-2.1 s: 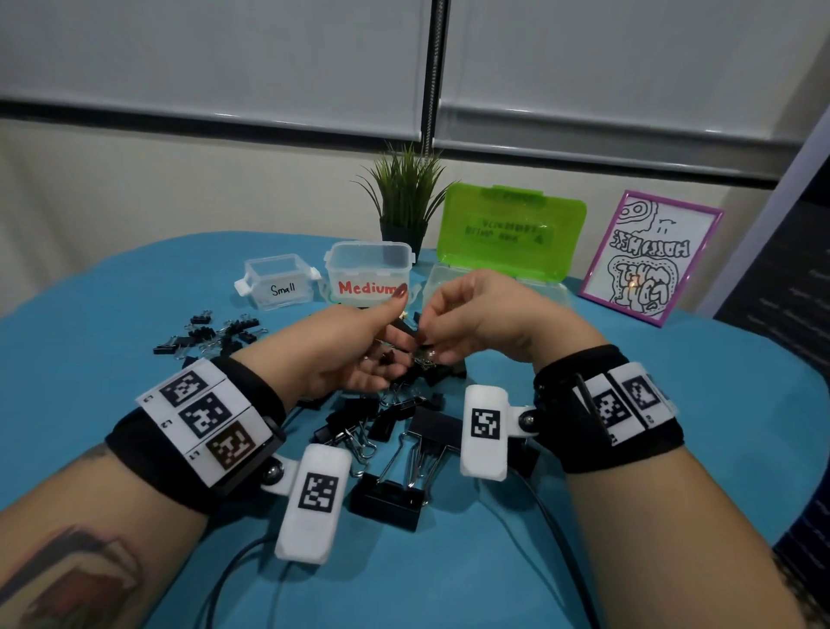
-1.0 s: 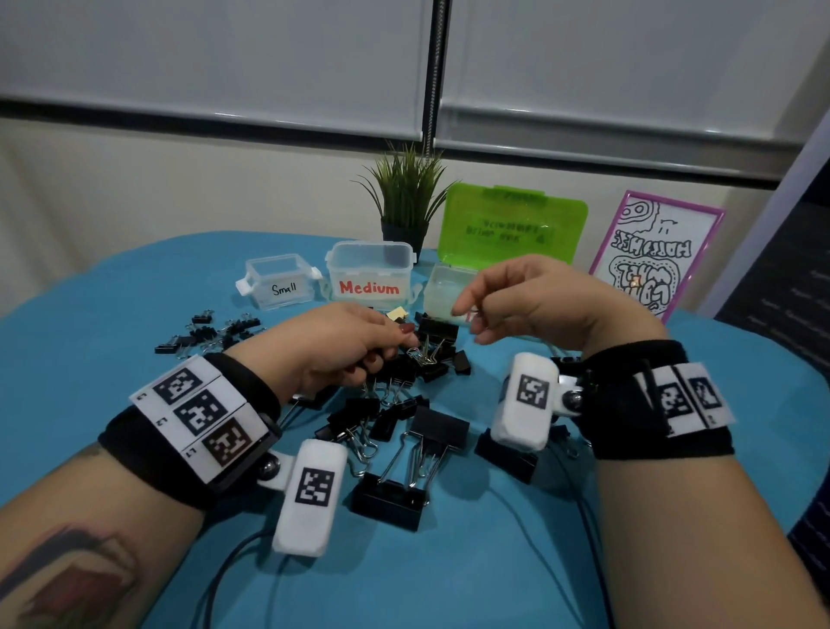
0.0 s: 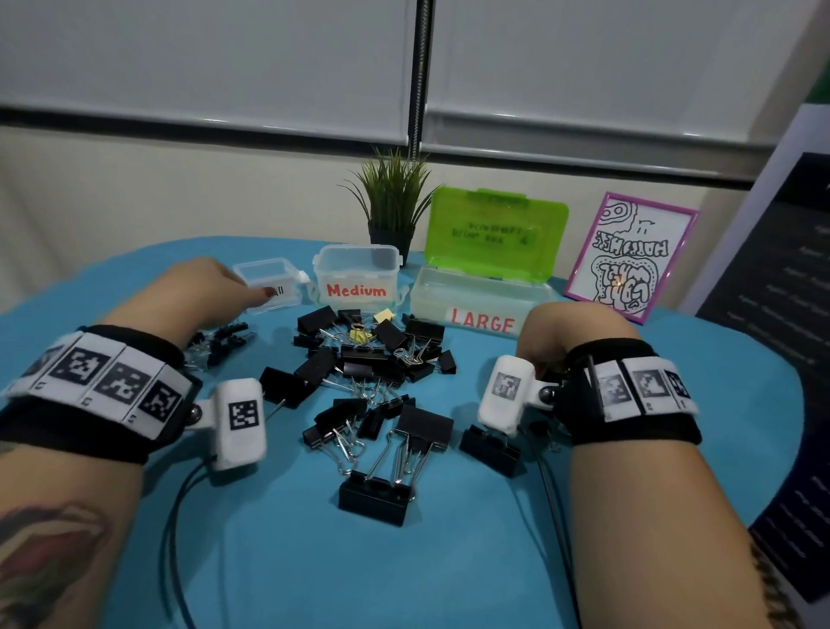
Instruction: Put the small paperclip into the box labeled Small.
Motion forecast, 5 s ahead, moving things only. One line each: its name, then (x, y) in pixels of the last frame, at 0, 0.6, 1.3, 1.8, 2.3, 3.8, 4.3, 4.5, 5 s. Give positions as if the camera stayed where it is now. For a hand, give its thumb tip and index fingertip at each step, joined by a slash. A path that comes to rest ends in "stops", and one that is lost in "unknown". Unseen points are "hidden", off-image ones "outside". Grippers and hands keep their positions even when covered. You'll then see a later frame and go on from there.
bunch of small black binder clips: hidden hidden (394, 358) (396, 352) (396, 352) (319, 293) hidden hidden hidden
left hand: (276, 287)/(248, 292) (411, 337)/(409, 338) (407, 284)/(450, 369) (416, 329)/(418, 341) (425, 331)/(421, 345) (330, 275)/(348, 275) (191, 279)/(227, 275) (179, 297)/(195, 290) (309, 316)/(280, 318)
right hand: (521, 377)/(537, 381) (541, 385)/(550, 382) (405, 345)/(414, 337) (497, 369)/(497, 353) (543, 434)/(540, 425) (390, 362)/(422, 356) (366, 345)/(362, 331) (350, 357)/(357, 343) (357, 340)/(373, 337)

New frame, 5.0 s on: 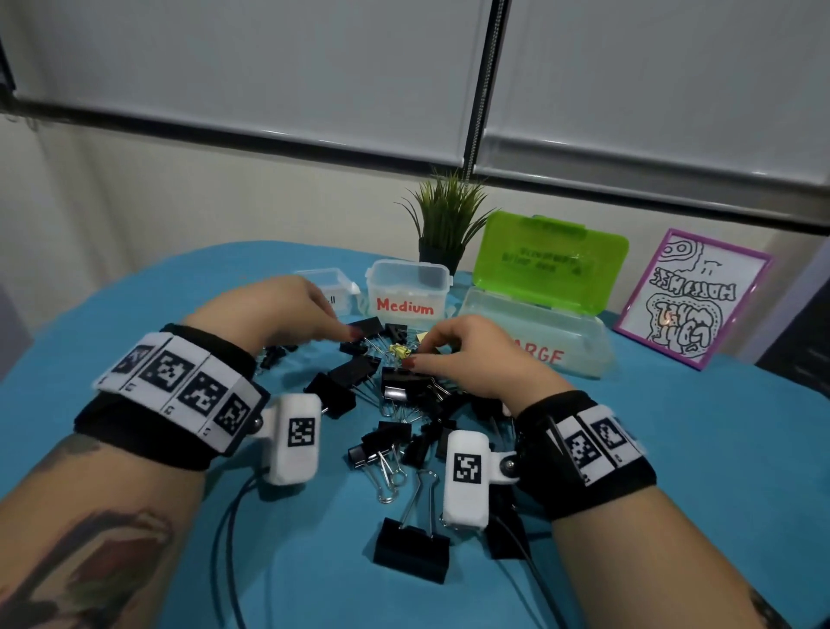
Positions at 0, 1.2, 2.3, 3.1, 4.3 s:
handful of black binder clips: (405, 381) (471, 319) (450, 320) (477, 333) (461, 315)
left hand: (365, 329)/(335, 328) (384, 413)/(387, 386) (428, 318)/(443, 338) (406, 394)/(420, 371) (376, 313)/(388, 299)
right hand: (407, 358)/(422, 355) (481, 307)/(481, 322) (435, 271)/(419, 301) (444, 301)/(449, 311) (445, 297)/(436, 294)

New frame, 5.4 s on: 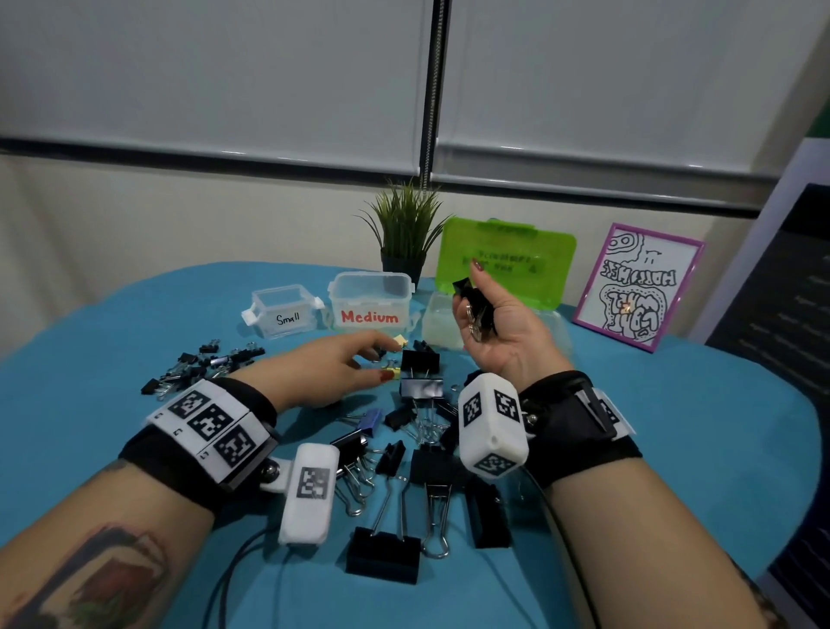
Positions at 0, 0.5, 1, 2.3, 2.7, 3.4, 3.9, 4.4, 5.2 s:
handful of black binder clips: (476, 306) (465, 384) (427, 388) (624, 375) stops
black binder clip with silver handles: hidden hidden (382, 387) (435, 352) (414, 336) (448, 326) (562, 300) (601, 343) (658, 404)
black binder clip with silver handles: hidden hidden hidden hidden hidden hidden (422, 362) (422, 362) (428, 385)
black binder clip with silver handles: hidden hidden hidden hidden hidden hidden (514, 382) (514, 382) (496, 375)
left hand: (393, 373)/(401, 349) (392, 406)/(411, 361) (397, 411)/(405, 372) (417, 362)/(412, 344) (412, 335)/(402, 326) (427, 333)/(440, 329) (433, 386)/(434, 356) (405, 387)/(407, 354) (392, 396)/(396, 387)
right hand: (467, 268)/(465, 287) (435, 382)/(448, 365) (399, 403)/(403, 374) (548, 302)/(550, 291) (464, 382)/(488, 356) (415, 331)/(440, 317) (532, 287)/(542, 296) (624, 349)/(663, 338) (476, 366)/(486, 360)

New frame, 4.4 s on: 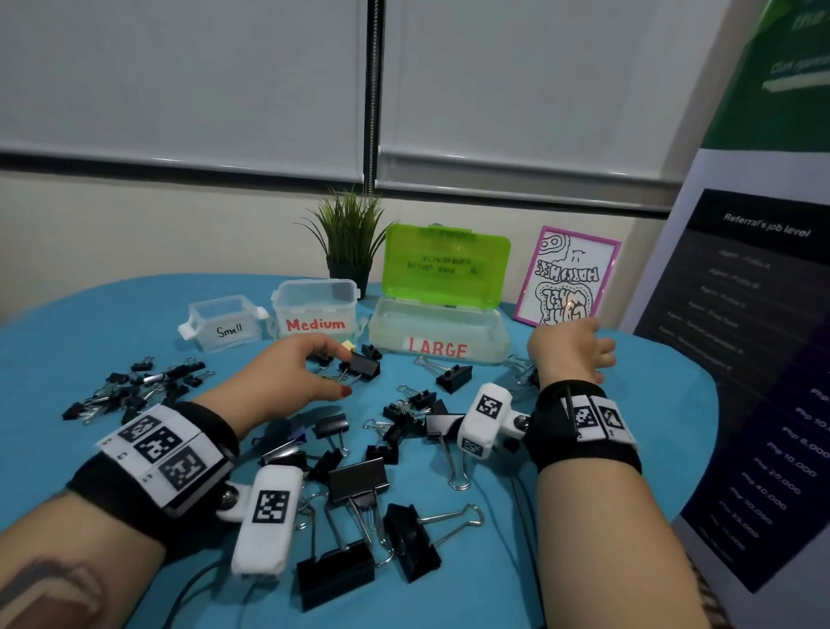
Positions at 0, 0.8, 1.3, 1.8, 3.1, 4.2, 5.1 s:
black binder clip with silver handles: (528, 336) (582, 389) (582, 389) (582, 389) hidden hidden hidden
black binder clip with silver handles: (362, 367) (374, 387) (366, 344) (396, 331) hidden hidden hidden
black binder clip with silver handles: (454, 377) (438, 372) (431, 340) (399, 355) hidden hidden hidden
black binder clip with silver handles: (331, 425) (331, 425) (331, 425) (331, 425) (355, 428) (324, 394) (346, 370)
black binder clip with silver handles: hidden hidden hidden hidden hidden (410, 371) (356, 377)
left hand: (351, 390)/(352, 359) (340, 401)/(343, 392) (343, 354)/(336, 363) (367, 369)/(354, 355) (346, 438)/(371, 410) (334, 399)/(349, 370) (355, 322)/(349, 314)
right hand: (554, 341)/(587, 329) (420, 366)/(431, 359) (443, 324)/(415, 343) (380, 339)/(379, 344) (466, 321)/(487, 317) (401, 354)/(414, 339) (357, 359)/(350, 345)

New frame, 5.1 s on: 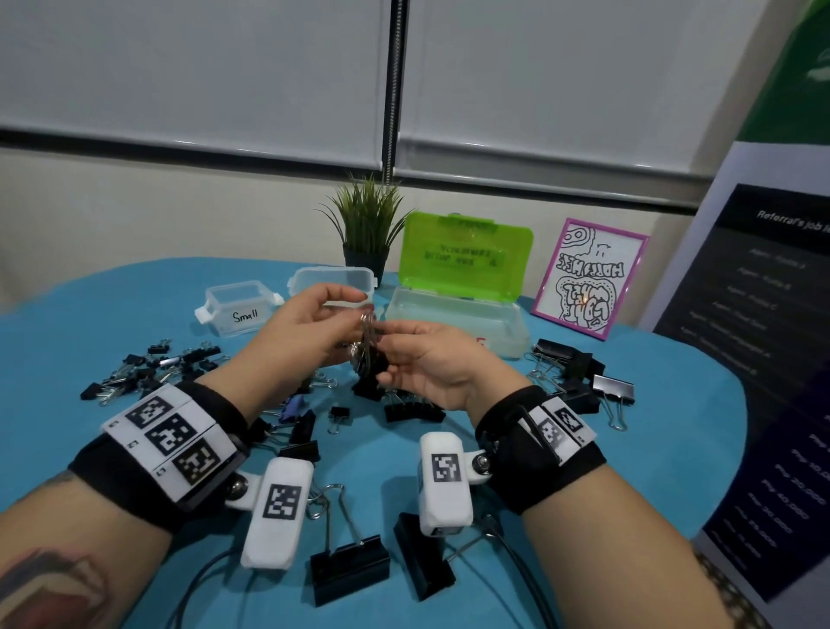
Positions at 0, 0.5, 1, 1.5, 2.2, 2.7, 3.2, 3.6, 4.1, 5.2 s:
extra-large black binder clip: (349, 569) (349, 569) (349, 569) (349, 569) (349, 569) (349, 569) (349, 569) (349, 569) (324, 559) (332, 366)
extra-large black binder clip: (423, 558) (423, 558) (423, 558) (423, 558) (423, 558) (411, 620) outside (387, 533) hidden (342, 386)
black binder clip with silver handles: (363, 359) (362, 355) (422, 325) hidden hidden hidden hidden hidden hidden hidden
black binder clip with silver handles: (373, 367) (378, 353) (431, 322) (536, 354) hidden hidden hidden hidden hidden hidden
left hand: (375, 310)/(369, 302) (376, 327)/(381, 310) (379, 320)/(366, 315) (308, 475)/(350, 437) (330, 405)/(308, 367) (298, 444)/(274, 391) (340, 413)/(301, 391) (339, 443)/(336, 394) (323, 398)/(323, 381) (272, 447)/(288, 359)
right hand: (375, 349)/(368, 334) (375, 323)/(365, 330) (416, 305)/(425, 305) (539, 343)/(555, 348) (413, 362)/(420, 344) (404, 559)/(382, 491) (435, 620)/(400, 536) (387, 535)/(389, 486) (292, 582)/(338, 443) (348, 373)/(354, 369)

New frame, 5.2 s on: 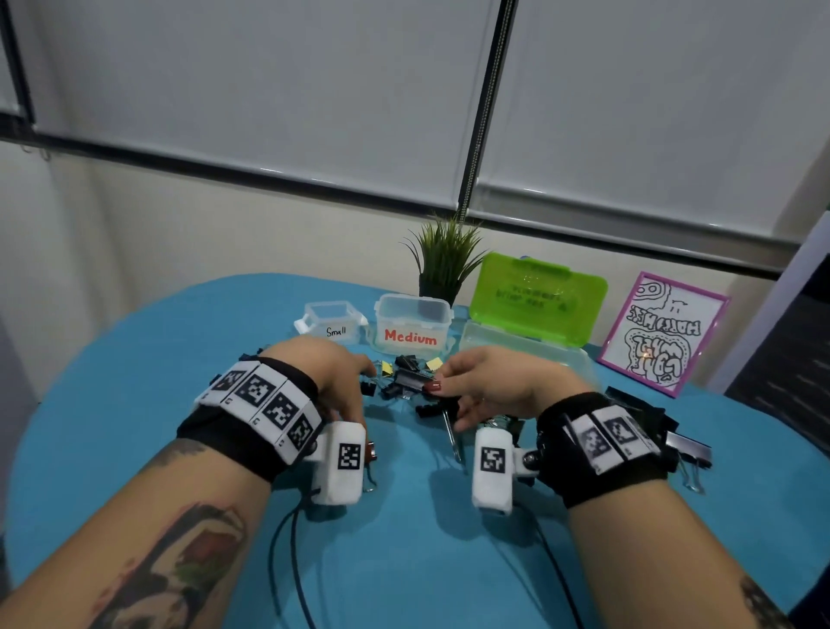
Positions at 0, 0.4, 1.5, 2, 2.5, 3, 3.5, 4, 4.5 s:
extra-large black binder clip: (421, 386) (458, 390) hidden hidden hidden hidden hidden hidden hidden
extra-large black binder clip: (438, 406) (427, 422) hidden hidden hidden hidden hidden hidden hidden
glossy black binder clip: hidden hidden (436, 327) (526, 350) hidden hidden hidden hidden hidden
pile of black and colored binder clips: (409, 377) (409, 377) (409, 377) (409, 377) (409, 377) (409, 377) (409, 377) (437, 390) (433, 396)
left hand: (365, 452)/(375, 375) (409, 425)/(395, 375) (438, 345)/(432, 328) (464, 371)/(449, 352) (420, 373)/(390, 338) (415, 374)/(378, 345) (425, 381)/(398, 356) (432, 391)/(413, 367) (429, 391)/(424, 361)
right hand: (434, 395)/(437, 393) (447, 376)/(443, 377) (494, 321)/(471, 335) (511, 325)/(518, 322) (626, 391)/(653, 393) (536, 432)/(545, 405) (501, 455)/(503, 426) (448, 402)/(457, 389) (446, 391)/(440, 370)

